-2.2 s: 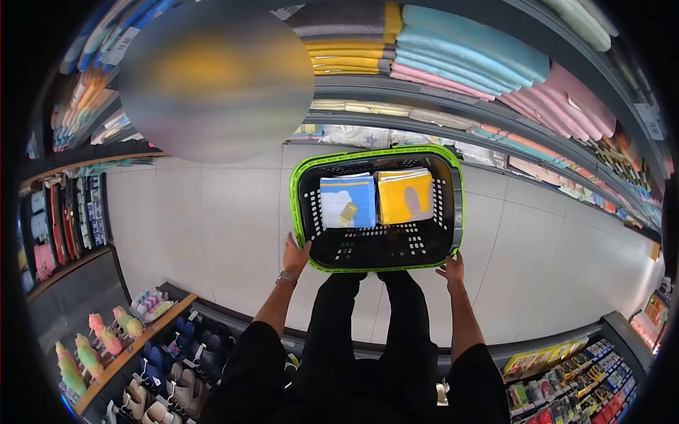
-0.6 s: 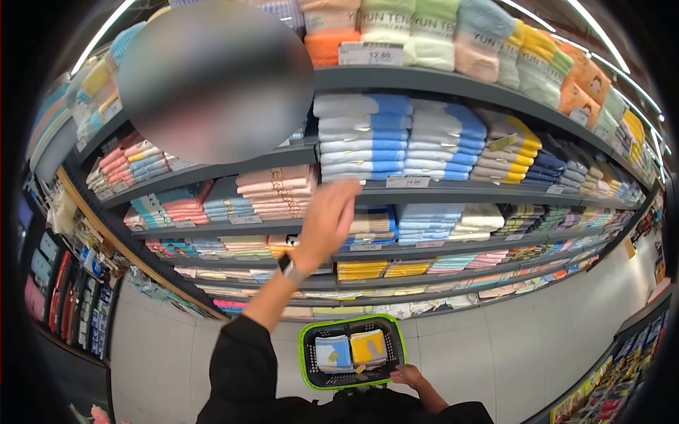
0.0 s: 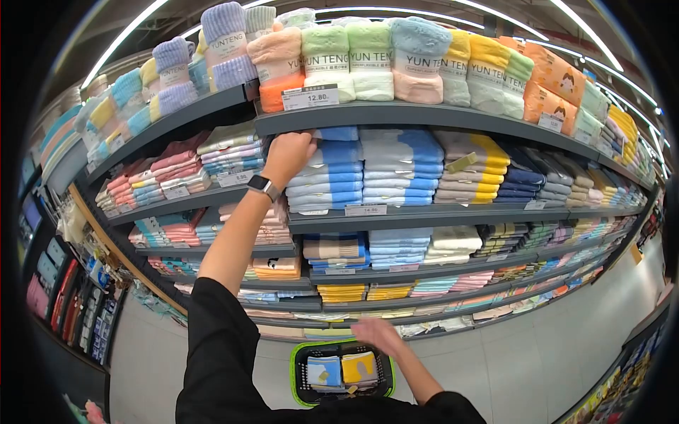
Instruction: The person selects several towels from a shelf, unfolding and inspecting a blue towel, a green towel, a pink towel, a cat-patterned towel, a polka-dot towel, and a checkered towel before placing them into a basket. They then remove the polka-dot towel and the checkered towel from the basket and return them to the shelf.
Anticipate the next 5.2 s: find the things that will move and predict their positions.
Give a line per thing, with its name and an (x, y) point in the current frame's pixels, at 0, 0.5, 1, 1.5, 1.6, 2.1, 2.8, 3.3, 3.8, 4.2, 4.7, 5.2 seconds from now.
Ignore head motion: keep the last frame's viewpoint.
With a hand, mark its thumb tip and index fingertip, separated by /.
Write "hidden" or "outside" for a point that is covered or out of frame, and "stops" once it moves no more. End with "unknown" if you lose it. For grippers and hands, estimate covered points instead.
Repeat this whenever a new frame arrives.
blue and white towel with yellow stripe: (324, 134) (306, 227) (257, 338) (221, 342) (223, 341) (257, 347) (269, 361) (276, 358) (280, 350) (279, 354) (273, 357) (273, 357)
left hand: (314, 143)/(310, 137) (293, 261)/(301, 243) (227, 335)/(236, 324) (203, 342)/(206, 332) (203, 342)/(204, 330) (226, 349)/(225, 325) (255, 356)/(259, 348) (244, 355)/(246, 346) (244, 342)/(252, 333) (253, 357)/(252, 338) (238, 348)/(240, 328) (239, 347)/(237, 335)
right hand: (371, 320)/(359, 319) (348, 229)/(326, 222) (297, 332)/(282, 328) (238, 353)/(244, 338) (239, 359)/(244, 340) (285, 360)/(285, 342) (267, 375)/(267, 357) (295, 354)/(292, 341) (304, 349)/(300, 340) (305, 355)/(300, 340) (304, 363)/(300, 343) (300, 361)/(295, 341)

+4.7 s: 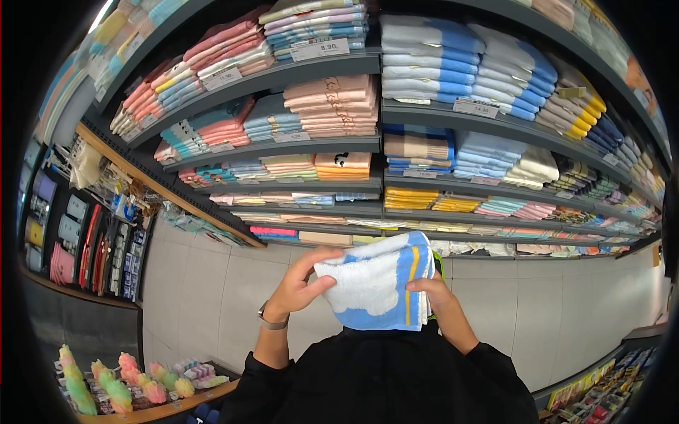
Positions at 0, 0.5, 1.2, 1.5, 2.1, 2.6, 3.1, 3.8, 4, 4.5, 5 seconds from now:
blue and white towel with yellow stripe: (376, 283) (373, 282) (359, 253) (336, 241) (340, 242) (352, 280) (360, 311) (408, 283) (419, 274) (410, 280) (410, 280)
left hand: (332, 276)/(333, 245) (328, 272)/(324, 255) (324, 258)/(319, 230) (304, 240)/(303, 228) (306, 237)/(309, 226) (320, 271)/(323, 260) (335, 318)/(346, 313) (407, 284)/(404, 281) (414, 279)/(412, 276) (381, 279)/(380, 277) (288, 185)/(294, 181)
right hand: (408, 287)/(398, 260) (404, 285)/(392, 257) (421, 253)/(390, 253) (398, 263)/(398, 236) (416, 256)/(397, 251) (398, 273)/(369, 273) (382, 318)/(376, 311) (446, 319)/(443, 320) (460, 324)/(457, 325) (446, 314)/(442, 314) (395, 297)/(393, 298)

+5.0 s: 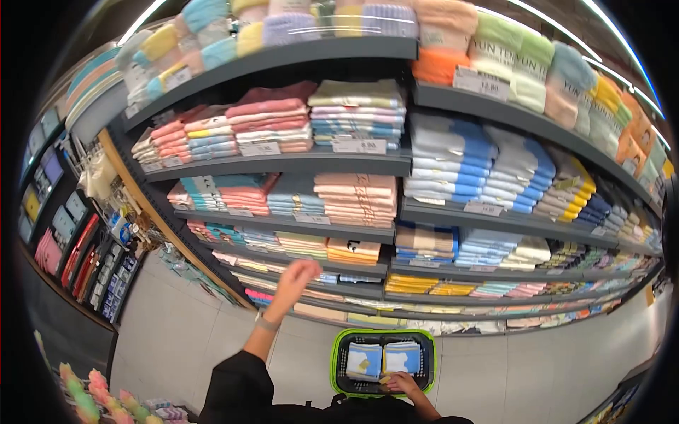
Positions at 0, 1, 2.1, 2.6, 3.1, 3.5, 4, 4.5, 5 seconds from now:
light green towel with white stars: (356, 94) (372, 91) (344, 245) (410, 248) (414, 266) (355, 298) (339, 311) (344, 301) (341, 293)
left hand: (311, 268)/(317, 265) (356, 90)/(354, 84) (309, 242)/(320, 223) (342, 107)/(343, 92) (354, 172)/(360, 147) (333, 271)/(337, 255) (355, 313)/(362, 303) (338, 275)/(339, 254) (303, 271)/(304, 263)
right hand: (392, 374)/(389, 374) (362, 341)/(357, 338) (377, 259)/(361, 239) (446, 264)/(432, 240) (446, 283)/(430, 263) (399, 310)/(373, 289) (389, 302)/(358, 290) (371, 302)/(352, 291) (380, 294)/(359, 283)

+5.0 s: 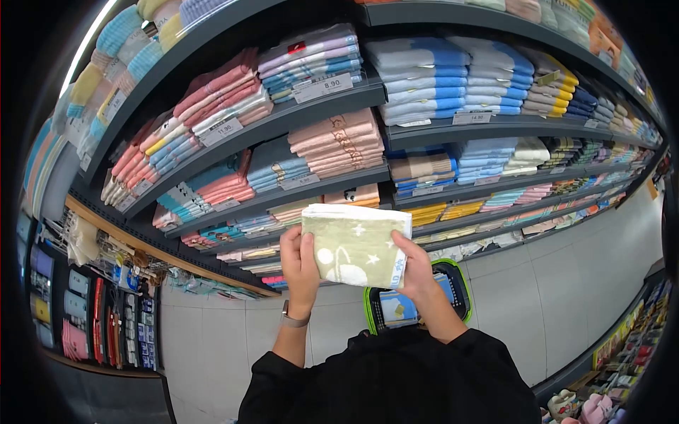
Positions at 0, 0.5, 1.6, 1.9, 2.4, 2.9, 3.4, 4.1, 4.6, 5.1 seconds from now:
light green towel with white stars: (355, 246) (374, 236) (347, 299) (333, 310) (291, 313) (306, 320) (397, 317) (398, 296) (396, 305) (396, 305)
left hand: (308, 237)/(306, 228) (328, 269)/(351, 273) (300, 305)/(321, 291) (313, 314)/(311, 306) (269, 314)/(273, 306) (282, 319)/(286, 313) (380, 311)/(381, 314) (388, 298)/(385, 299) (378, 312)/(376, 311) (309, 311)/(311, 313)
right hand: (397, 233)/(371, 229) (413, 226)/(386, 218) (377, 278)/(362, 278) (360, 298)/(354, 292) (311, 299)/(311, 292) (325, 308)/(332, 309) (412, 302)/(416, 308) (411, 291)/(413, 289) (413, 319)/(415, 315) (415, 321)/(412, 324)

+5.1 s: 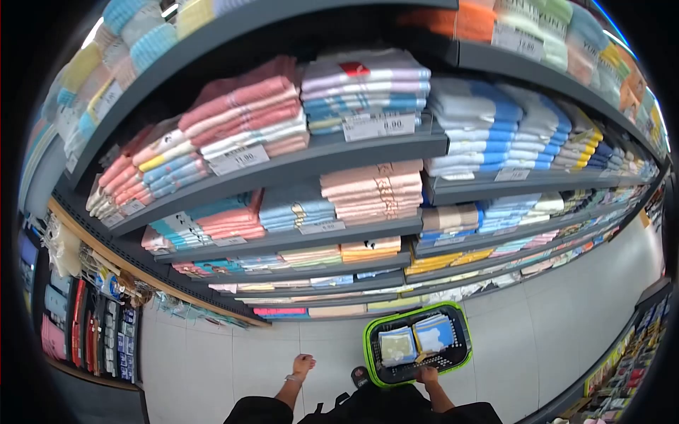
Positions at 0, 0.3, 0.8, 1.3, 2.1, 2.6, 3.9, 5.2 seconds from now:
pink towel with white stripe: (239, 90) (239, 90) (251, 84) (263, 82) (299, 246) (327, 265) (356, 324) (378, 385)
left hand: (311, 355)/(313, 357) (311, 308)/(316, 309) (215, 105)/(212, 84) (190, 99)/(194, 86) (223, 256)/(226, 230) (243, 271)/(247, 247) (319, 335)/(323, 311) (367, 390)/(370, 382)
right hand: (421, 366)/(417, 369) (394, 338)/(390, 342) (370, 296)/(351, 307) (280, 88)/(225, 122) (350, 288)/(321, 246) (360, 296)/(344, 261) (405, 333)/(387, 317) (409, 375)/(402, 373)

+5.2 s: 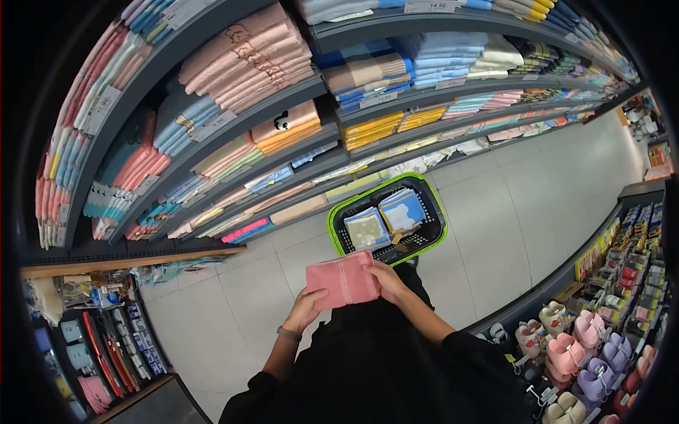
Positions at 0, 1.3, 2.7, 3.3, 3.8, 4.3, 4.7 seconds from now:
pink towel with white stripe: (343, 281) (404, 209) stops
pale pink cat-patterned towel: (51, 141) (51, 141) (51, 141) (51, 134) (51, 134) (65, 212) (113, 226)
left hand: (326, 291)/(328, 281) (390, 217)/(388, 217) (83, 206)/(80, 194) (43, 165)/(44, 147) (42, 164)/(40, 159) (73, 264)/(53, 250) (98, 263)/(94, 235)
right hand: (365, 265)/(359, 263) (458, 239)/(454, 239) (370, 242)/(368, 243) (241, 231)/(236, 230) (46, 192)/(52, 199) (69, 214)/(69, 201) (121, 248)/(117, 228)

